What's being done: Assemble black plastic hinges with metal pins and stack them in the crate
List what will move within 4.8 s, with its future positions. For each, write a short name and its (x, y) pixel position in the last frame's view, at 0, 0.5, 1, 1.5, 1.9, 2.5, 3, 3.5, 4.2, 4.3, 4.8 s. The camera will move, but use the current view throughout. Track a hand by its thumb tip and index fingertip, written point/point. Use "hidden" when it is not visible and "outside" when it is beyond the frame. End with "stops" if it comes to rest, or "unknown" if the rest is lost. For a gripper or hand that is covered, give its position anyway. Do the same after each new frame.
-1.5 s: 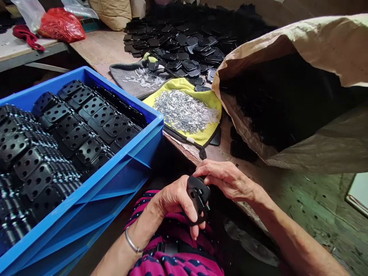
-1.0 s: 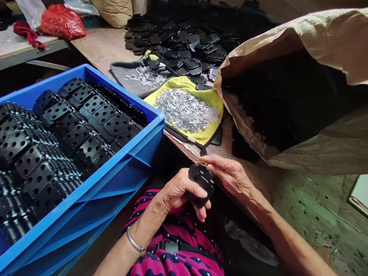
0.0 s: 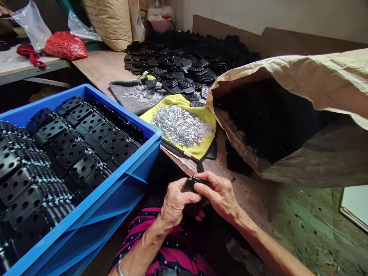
black plastic hinge: (193, 193) (185, 174) (191, 163) (193, 161) (197, 164) (195, 164) (188, 165) (173, 183) (169, 191) (168, 191) (153, 193)
small metal pin: hidden hidden hidden hidden hidden hidden hidden hidden (179, 177) (178, 178) (162, 181)
left hand: (200, 197)/(200, 189) (189, 180)/(186, 181) (186, 168)/(189, 172) (186, 168)/(190, 171) (186, 167)/(190, 171) (186, 168)/(191, 171) (189, 173)/(190, 167) (181, 184)/(174, 162) (173, 190)/(169, 168) (171, 190)/(167, 168) (157, 194)/(151, 173)
right hand: (197, 183)/(194, 183) (195, 144)/(197, 146) (198, 142)/(202, 144) (201, 146)/(203, 149) (199, 154)/(201, 159) (202, 159)/(199, 165) (202, 147)/(199, 150) (205, 149)/(198, 151) (180, 176)/(184, 174) (179, 175)/(184, 173) (166, 180)/(169, 178)

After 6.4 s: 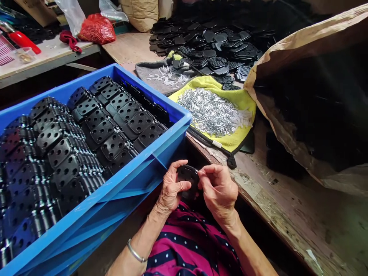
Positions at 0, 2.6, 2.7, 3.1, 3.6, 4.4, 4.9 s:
black plastic hinge: (187, 182) (41, 177) (43, 177) (50, 180) (45, 185) (70, 208) (59, 214)
right hand: (201, 173)/(202, 173) (38, 165)/(67, 159) (42, 166)/(69, 160) (47, 168)/(70, 164) (36, 176)/(72, 165) (81, 187)/(92, 194) (74, 197)/(84, 195)

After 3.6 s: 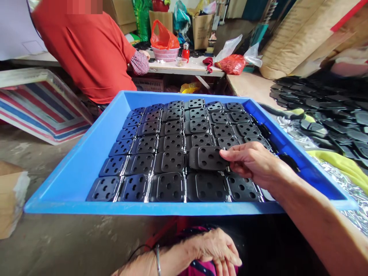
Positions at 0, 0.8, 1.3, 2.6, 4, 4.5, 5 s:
black plastic hinge: (208, 159) (207, 186) (206, 186) hidden hidden hidden hidden
left hand: (243, 271)/(234, 270) (243, 269)/(235, 272) (243, 267)/(236, 266) outside/(268, 273) outside outside outside
right hand: (216, 153)/(237, 162) (226, 179)/(235, 193) (222, 184)/(239, 193) outside unknown

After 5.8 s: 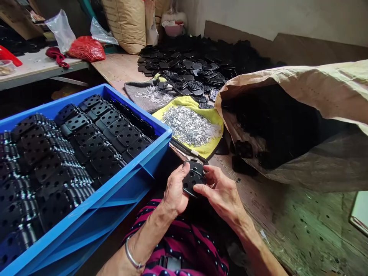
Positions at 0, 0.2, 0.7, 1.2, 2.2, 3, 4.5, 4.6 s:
black plastic hinge plate: (194, 175) (192, 174) (192, 165) (189, 161) (184, 171) (189, 177) (189, 187) (189, 186)
black perforated hinge plate: (193, 184) (192, 181) (192, 166) (188, 161) (183, 173) (190, 178) (188, 190) (187, 189)
left hand: (187, 161)/(197, 162) (192, 164)/(196, 163) (191, 164)/(196, 159) (177, 156)/(193, 153) (188, 167)/(188, 166) (194, 173)/(194, 169) (191, 187)/(195, 175) (191, 187)/(195, 175)
right hand: (195, 184)/(199, 169) (198, 181)/(202, 180) (189, 178)/(191, 166) (183, 165)/(192, 152) (212, 144)/(209, 142) (200, 161)/(202, 154) (201, 166)/(190, 163) (199, 167)/(190, 164)

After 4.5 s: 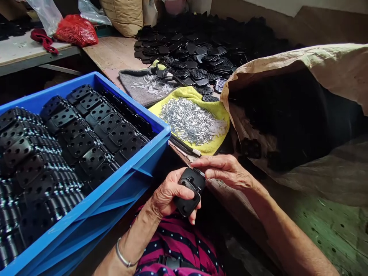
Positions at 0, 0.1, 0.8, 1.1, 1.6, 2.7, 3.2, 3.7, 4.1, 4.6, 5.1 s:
black plastic hinge plate: (190, 192) (189, 191) (186, 194) (189, 182) (187, 180) (190, 162) (199, 162) (192, 167) (187, 172) (178, 179) (176, 184)
black perforated hinge plate: (188, 198) (187, 197) (185, 201) (188, 186) (187, 183) (190, 162) (199, 162) (192, 168) (187, 173) (178, 181) (176, 185)
left hand: (192, 196)/(197, 181) (192, 195)/(197, 181) (189, 198)/(194, 184) (195, 182)/(194, 174) (191, 172)/(195, 175) (186, 168)/(189, 168) (188, 170)/(192, 171) (189, 171)/(195, 165) (189, 168)/(193, 167) (175, 166)/(186, 171) (168, 162)/(186, 179)
right hand: (204, 173)/(192, 167) (202, 174)/(191, 168) (197, 173)/(189, 173) (196, 168)/(188, 167) (188, 174)/(187, 165) (208, 149)/(206, 151) (206, 158)/(208, 157) (204, 159)/(199, 167) (203, 167)/(190, 159) (193, 143)/(191, 143) (195, 143)/(192, 143)

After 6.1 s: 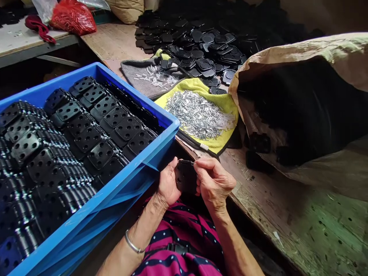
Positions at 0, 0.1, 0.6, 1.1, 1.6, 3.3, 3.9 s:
black plastic hinge plate: (186, 177) (187, 177) (184, 180) (172, 189) (169, 199) (38, 195) (44, 196)
black perforated hinge plate: (186, 178) (187, 178) (184, 181) (172, 191) (169, 201) (38, 195) (44, 196)
left hand: (177, 158)/(185, 161) (178, 158)/(186, 162) (178, 163)/(186, 169) (172, 174)/(178, 176) (168, 181)/(171, 186) unknown
right hand: (197, 165)/(191, 166) (199, 165)/(197, 167) (191, 169)/(193, 167) (176, 179)/(178, 173) (169, 187)/(171, 175) (44, 181)/(68, 173) (49, 183)/(71, 180)

